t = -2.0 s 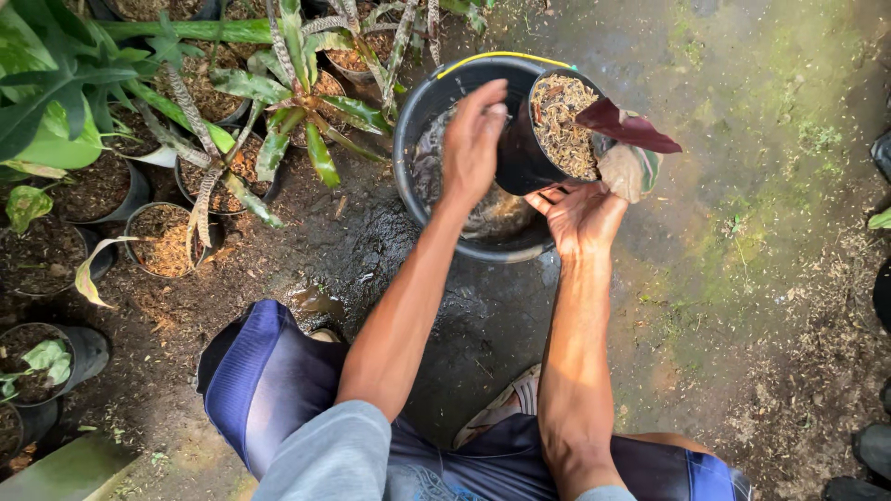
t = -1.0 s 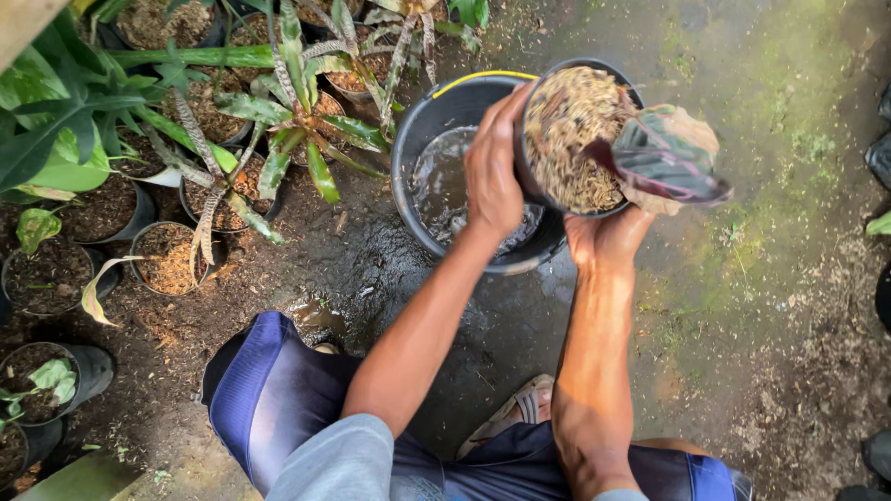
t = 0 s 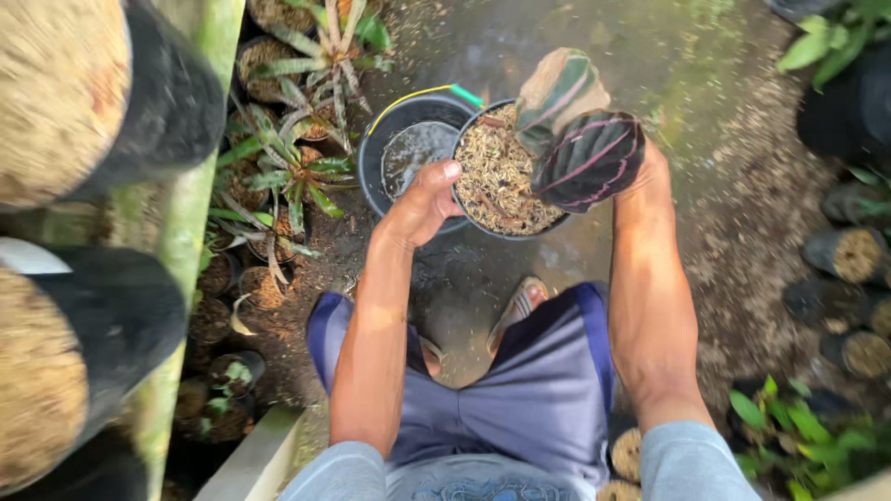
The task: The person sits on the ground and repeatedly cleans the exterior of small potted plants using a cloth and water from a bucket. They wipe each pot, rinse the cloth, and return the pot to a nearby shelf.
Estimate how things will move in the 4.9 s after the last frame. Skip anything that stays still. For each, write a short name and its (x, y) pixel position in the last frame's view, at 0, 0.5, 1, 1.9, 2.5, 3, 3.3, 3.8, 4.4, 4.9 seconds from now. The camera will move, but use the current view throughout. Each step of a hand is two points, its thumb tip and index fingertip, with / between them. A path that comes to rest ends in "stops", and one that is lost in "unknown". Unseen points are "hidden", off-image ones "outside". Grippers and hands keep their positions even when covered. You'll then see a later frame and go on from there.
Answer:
black pot with large pink-striped leaves: (511, 170) outside outside outside outside outside outside outside hidden hidden
black pot with small dark purple plant: hidden hidden outside outside outside outside outside outside (738, 269) (514, 169)
left hand: (450, 167)/(483, 159) (707, 225)/(698, 171) outside (710, 373)/(696, 344) (706, 370)/(691, 342) (704, 361)/(690, 337) (691, 351)/(677, 330) (815, 453)/(775, 419) (723, 321)/(641, 247) (501, 206)/(482, 181)
right hand: (592, 93)/(569, 93) (830, 322)/(831, 260) outside outside outside outside outside outside (803, 344)/(774, 323) (581, 193)/(559, 186)

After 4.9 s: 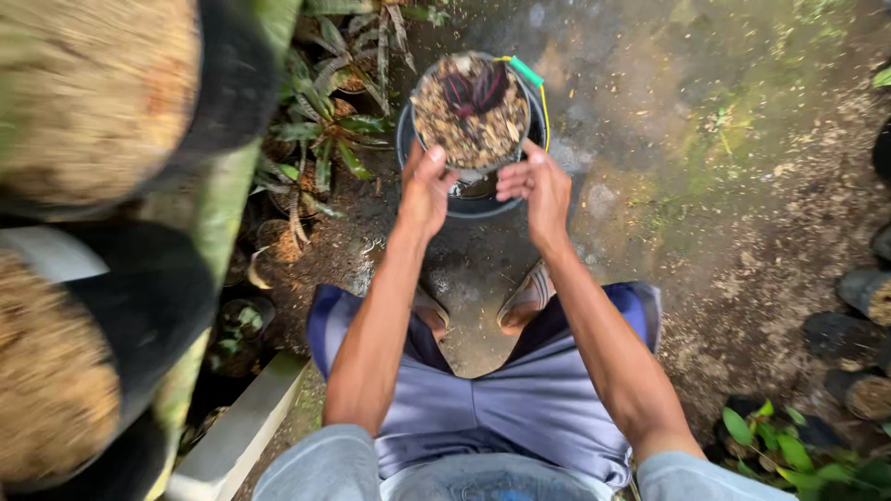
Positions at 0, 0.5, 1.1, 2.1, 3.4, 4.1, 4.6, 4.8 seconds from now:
black pot with small dark purple plant: (471, 116) (404, 92) (410, 90) (396, 92) (403, 82) (446, 106) (412, 83) (412, 88)
wet grey cloth: hidden (502, 128) (485, 151) (464, 143) (441, 119) (463, 158) (448, 121) (447, 120)
left hand: (437, 152)/(437, 124) (377, 120)/(396, 97) (380, 124)/(397, 102) (369, 135)/(387, 109) (395, 132)/(409, 103) (395, 131)/(418, 110) (393, 129)/(409, 104) (393, 130)/(410, 107)
right hand: (538, 156)/(520, 145) (470, 185)/(469, 175) (487, 128)/(493, 117) (468, 111)/(463, 112) (428, 147)/(444, 111) (498, 87)/(454, 64) (450, 150)/(455, 106) (451, 145)/(453, 99)

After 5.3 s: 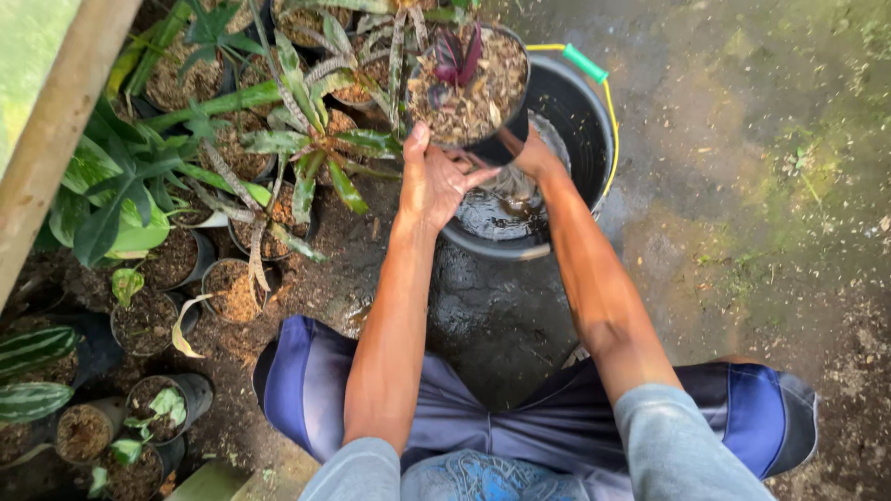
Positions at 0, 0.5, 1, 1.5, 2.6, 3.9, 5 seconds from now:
black pot with small dark purple plant: (468, 90) (447, 77) (470, 120) (510, 114) (491, 116) (476, 112) (482, 106)
wet grey cloth: (526, 170) (519, 166) (521, 97) (555, 85) (529, 179) (531, 109) (533, 125)
left hand: (418, 121)/(461, 113) (410, 120)/(436, 109) (436, 150)/(456, 138) (458, 149)/(454, 128) (460, 159)/(462, 129) (455, 158)/(478, 141) (456, 149)/(461, 133)
right hand: (479, 141)/(485, 107) (537, 112)/(517, 124) (582, 64)/(502, 45) (615, 73)/(535, 59) (598, 52)/(522, 55) (582, 62)/(506, 47) (552, 132)/(525, 94)

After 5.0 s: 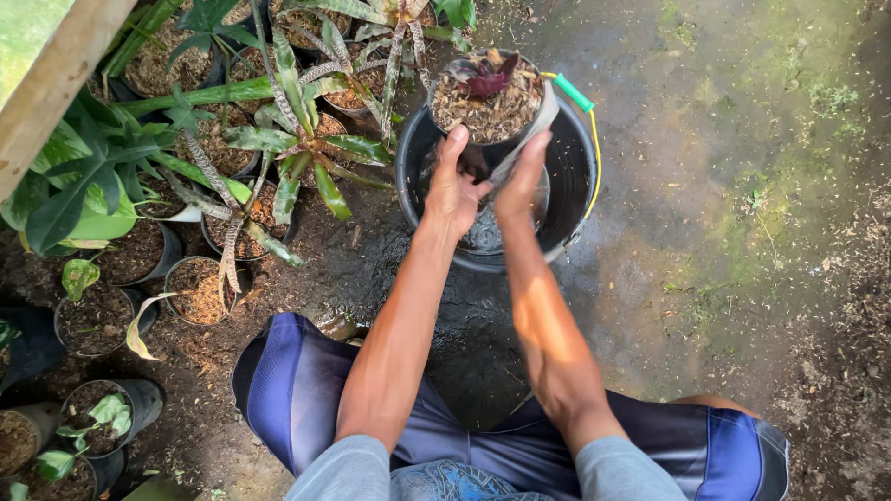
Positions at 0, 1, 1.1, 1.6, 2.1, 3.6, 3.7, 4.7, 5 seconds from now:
black pot with small dark purple plant: (487, 104) (509, 120) (514, 123) (482, 108) (491, 114) (514, 130) (511, 127) (520, 156) (497, 128)
wet grey cloth: (532, 128) (521, 198) (523, 191) (526, 140) (514, 194) (523, 202) (526, 198) (513, 223) (514, 200)
left hand: (458, 140)/(462, 130) (450, 138)/(461, 138) (465, 148)/(478, 145) (449, 141)/(457, 129) (441, 132)/(474, 133) (455, 141)/(466, 128) (465, 144)/(472, 134) (464, 155)/(489, 151) (435, 141)/(471, 135)
right hand: (550, 134)/(527, 101) (592, 103)/(534, 84) (599, 104)/(538, 82) (567, 149)/(536, 106) (506, 129)/(478, 142) (619, 84)/(530, 80) (615, 85)/(530, 82) (558, 57)/(504, 99) (513, 142)/(491, 162)

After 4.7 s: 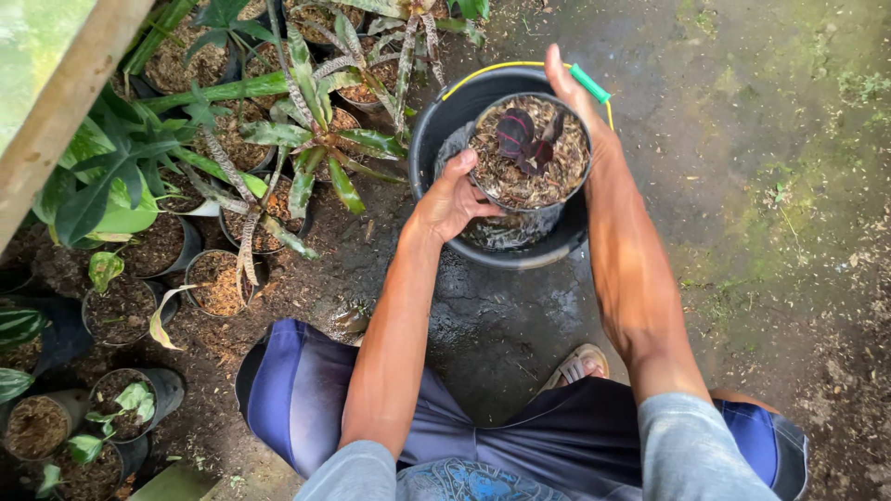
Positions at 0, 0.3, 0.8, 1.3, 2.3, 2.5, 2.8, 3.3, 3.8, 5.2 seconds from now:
black pot with small dark purple plant: (528, 153) (502, 126) (459, 103) (514, 144) (484, 107) (520, 117) (606, 102) (600, 94) (602, 97) (827, 124)
wet grey cloth: (522, 223) (522, 198) (499, 205) (502, 221) (442, 207) (442, 207) (442, 207) (442, 207) (442, 207) hidden
left hand: (469, 155)/(496, 149) (439, 142)/(477, 134) (413, 132)/(461, 137) (454, 156)/(487, 142) (472, 148)/(446, 127) (508, 157)/(468, 128) (491, 196)/(473, 154) (499, 151)/(500, 132) (575, 161)/(545, 89) (507, 208)/(496, 207)
right hand: (564, 49)/(508, 96) (519, 138)/(498, 160) (500, 191)/(495, 188) (604, 61)/(523, 79) (573, 130)/(527, 121) (586, 131)/(543, 116) (708, 125)/(609, 104) (700, 137)/(631, 122) (672, 163)/(635, 128) outside/(807, 121)

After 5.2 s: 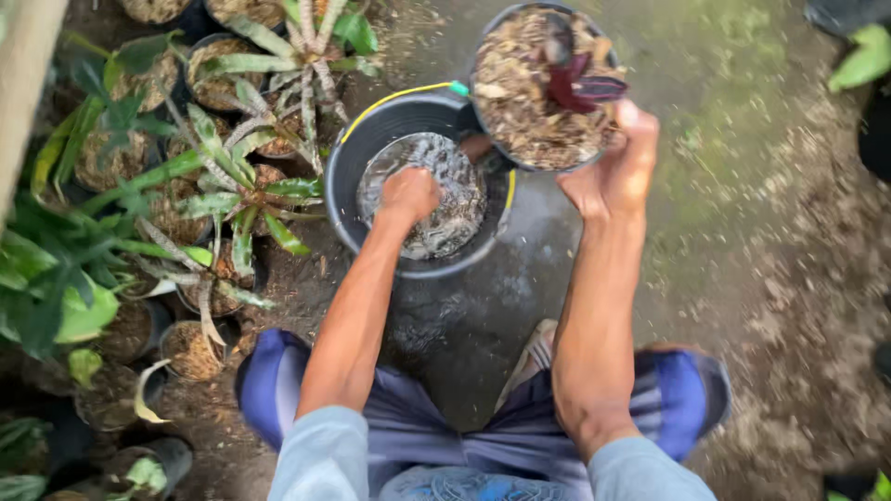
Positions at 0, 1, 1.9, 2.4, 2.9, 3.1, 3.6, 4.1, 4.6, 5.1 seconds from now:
black pot with small dark purple plant: (544, 89) outside outside outside outside outside outside outside outside hidden
left hand: (434, 193)/(426, 194) outside outside (829, 319)/(784, 294) (735, 326)/(700, 311) (741, 324)/(707, 303) (708, 349)/(671, 333) (702, 351)/(670, 333) (656, 361)/(621, 341) outside/(879, 419)
right hand: (631, 107)/(575, 73) outside outside outside outside outside outside outside outside outside

